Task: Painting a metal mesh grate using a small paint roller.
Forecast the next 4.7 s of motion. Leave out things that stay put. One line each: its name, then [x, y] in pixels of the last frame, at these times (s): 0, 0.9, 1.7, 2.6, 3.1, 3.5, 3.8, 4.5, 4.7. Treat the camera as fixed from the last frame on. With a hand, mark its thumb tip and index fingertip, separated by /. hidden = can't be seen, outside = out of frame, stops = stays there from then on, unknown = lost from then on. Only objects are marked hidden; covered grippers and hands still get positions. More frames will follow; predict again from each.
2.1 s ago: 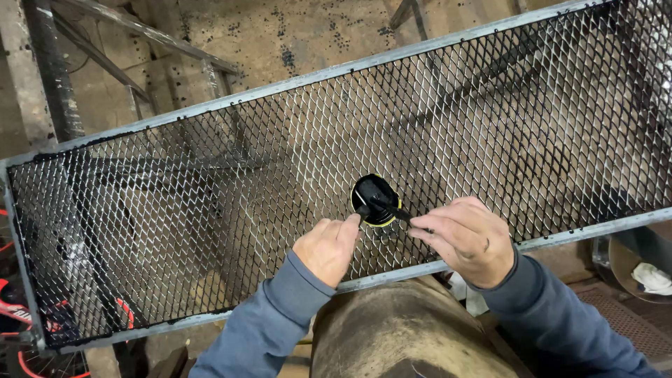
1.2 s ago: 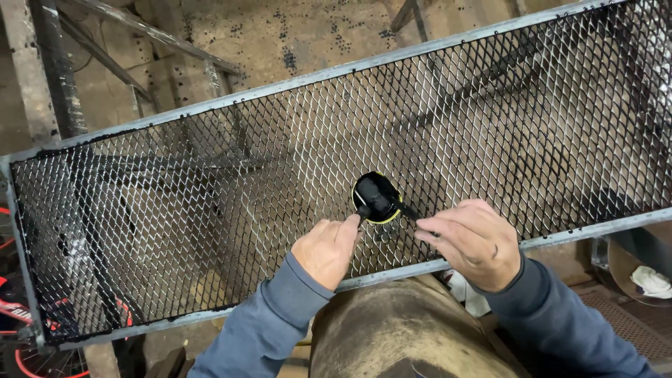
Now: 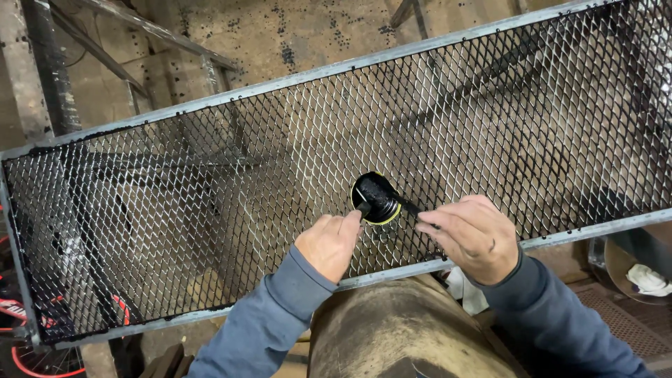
small paint roller: [364, 203] [364, 201] [364, 199] [321, 224] [294, 210] [295, 260] [264, 187] [232, 167] [244, 196]
black paintbrush: [411, 210] [404, 211] [398, 217] [402, 205] [397, 201] [386, 219] stops
left hand: [356, 231]/[354, 212] [358, 229]/[353, 210] [357, 227]/[354, 208] [303, 261]/[296, 241] [298, 240]/[290, 225] [306, 293]/[294, 277] [277, 216]/[264, 202] [247, 195]/[235, 183] [256, 226]/[243, 207]
right hand: [421, 229]/[424, 214] [421, 231]/[424, 219] [413, 237]/[415, 223] [422, 211]/[423, 198] [411, 208]/[410, 195] [412, 227]/[430, 196] [421, 233]/[438, 204] [421, 260]/[426, 242] [422, 259]/[426, 243]

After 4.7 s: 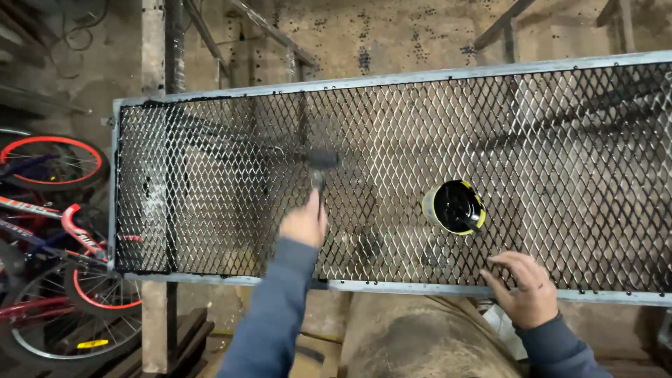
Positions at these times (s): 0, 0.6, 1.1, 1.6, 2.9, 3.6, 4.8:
small paint roller: [318, 176] [305, 112] [314, 114] [323, 133] [337, 121] [342, 225] [340, 199]
left hand: [323, 207]/[314, 187] [310, 137]/[303, 126] [322, 142]/[314, 130] [314, 161]/[314, 142] [343, 150]/[335, 133] [346, 256]/[339, 237] [348, 230]/[338, 213]

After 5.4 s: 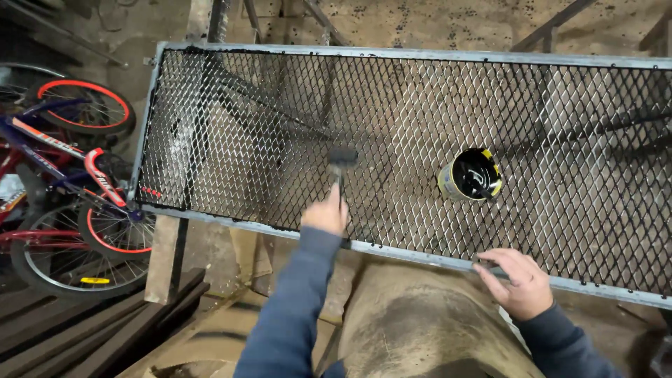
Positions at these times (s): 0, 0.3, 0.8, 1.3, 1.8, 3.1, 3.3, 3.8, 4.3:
small paint roller: [339, 173] [323, 221] [320, 135] [330, 215] [402, 211] [444, 212] [398, 206] [418, 218] [339, 237]
yellow can of black paint: [470, 175] [470, 175] [470, 175] [470, 175] [470, 175] [470, 175] [470, 175] [470, 175] [448, 165]
left hand: [343, 200]/[336, 184] [320, 255]/[316, 233] [322, 160]/[317, 146] [297, 233]/[310, 216] [364, 218]/[384, 210] [407, 218]/[430, 211] [362, 215]/[385, 205] [376, 226]/[399, 215] [315, 267]/[323, 246]
right hand: [479, 270]/[483, 255] [479, 268]/[483, 255] [474, 281]/[483, 269] [445, 296]/[456, 288] [449, 304]/[466, 298] [473, 319]/[490, 315] [474, 320]/[493, 315] [487, 310]/[505, 303] [416, 195]/[452, 149]

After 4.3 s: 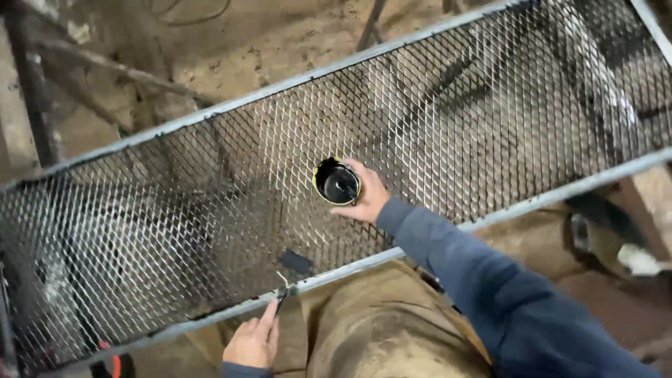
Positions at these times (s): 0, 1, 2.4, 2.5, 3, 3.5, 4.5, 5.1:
small paint roller: [287, 281] [293, 224] [283, 146] [291, 166] [262, 114] [271, 147] [254, 141] [256, 136]
black paintbrush: [350, 195] [452, 199] [483, 186] stops
yellow can of black paint: [338, 183] [419, 186] [461, 172] stops
left hand: [276, 323]/[274, 299] [299, 259]/[290, 243] [291, 169]/[280, 157] [303, 194]/[291, 178] [273, 137]/[263, 130] [283, 165]/[272, 158] [263, 162]/[251, 150] [270, 158]/[256, 146]
right hand: [333, 214]/[344, 161] [415, 200]/[432, 173] [473, 243]/[508, 221] [474, 254]/[503, 234] [468, 267]/[486, 248] [468, 269]/[486, 253] [467, 262]/[484, 246] [463, 260]/[478, 244]

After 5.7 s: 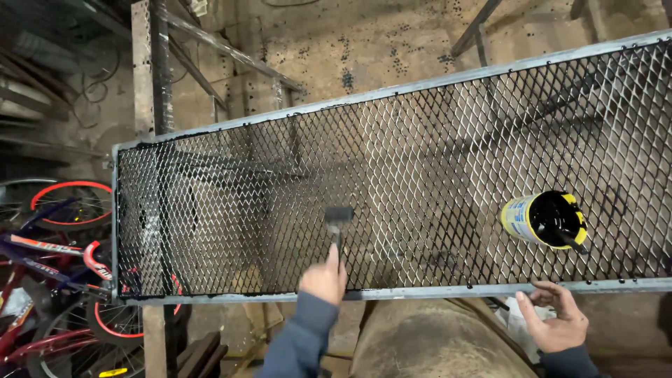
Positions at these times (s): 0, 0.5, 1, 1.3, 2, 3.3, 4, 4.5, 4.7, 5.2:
small paint roller: [336, 231] [344, 253] [334, 227] [332, 287] [359, 254] [353, 174] [347, 144] [345, 125] [346, 122] [355, 163]
left hand: [342, 265]/[333, 244] [351, 289]/[340, 266] [339, 261]/[331, 241] [325, 327]/[324, 304] [359, 290]/[354, 267] [363, 200]/[353, 193] [353, 163]/[345, 159] [353, 147]/[344, 140] [353, 138]/[343, 139] [364, 188]/[355, 179]
right hand: [521, 296]/[539, 285] [514, 293]/[528, 279] [509, 295]/[522, 283] [509, 295]/[521, 281] [508, 298]/[520, 285] [514, 302]/[528, 288] [520, 307]/[535, 296] [520, 308]/[535, 299] [522, 309]/[538, 299] [519, 303]/[534, 291]

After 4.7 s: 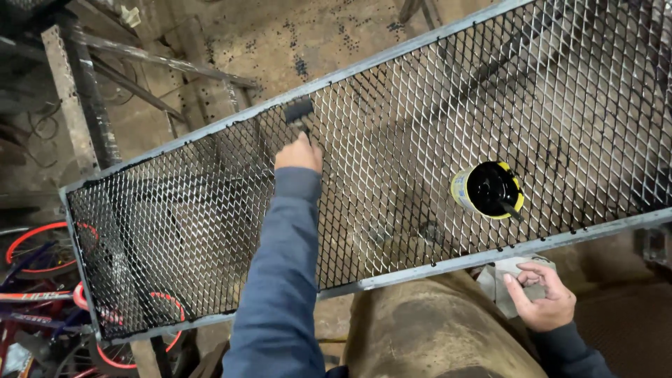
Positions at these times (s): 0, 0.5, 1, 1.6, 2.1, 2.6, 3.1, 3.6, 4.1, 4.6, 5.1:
small paint roller: [300, 125] [318, 165] [363, 295] [367, 258] [353, 273] [361, 217] [368, 240] [401, 232] [420, 222] [424, 220] [430, 219]
black paintbrush: [509, 209] [509, 209] [509, 209] [509, 209] [509, 209] [509, 209] [453, 222] [465, 207] [483, 233] [486, 233] [488, 231]
left hand: [311, 140]/[302, 142] [333, 188]/[322, 181] [376, 333]/[364, 316] [382, 289]/[368, 272] [342, 306]/[339, 285] [337, 256]/[346, 231] [342, 284]/[345, 263] [366, 280]/[377, 253] [390, 264]/[402, 235] [401, 256]/[410, 231] [414, 252]/[420, 228]
right hand: [509, 277]/[523, 264] [506, 272]/[517, 257] [495, 267]/[504, 251] [508, 278]/[515, 260] [503, 278]/[512, 262] [517, 272]/[536, 260] [457, 229]/[457, 212] [459, 208]/[461, 192] [483, 232]/[485, 215] [492, 239]/[493, 222] [496, 240]/[499, 223]

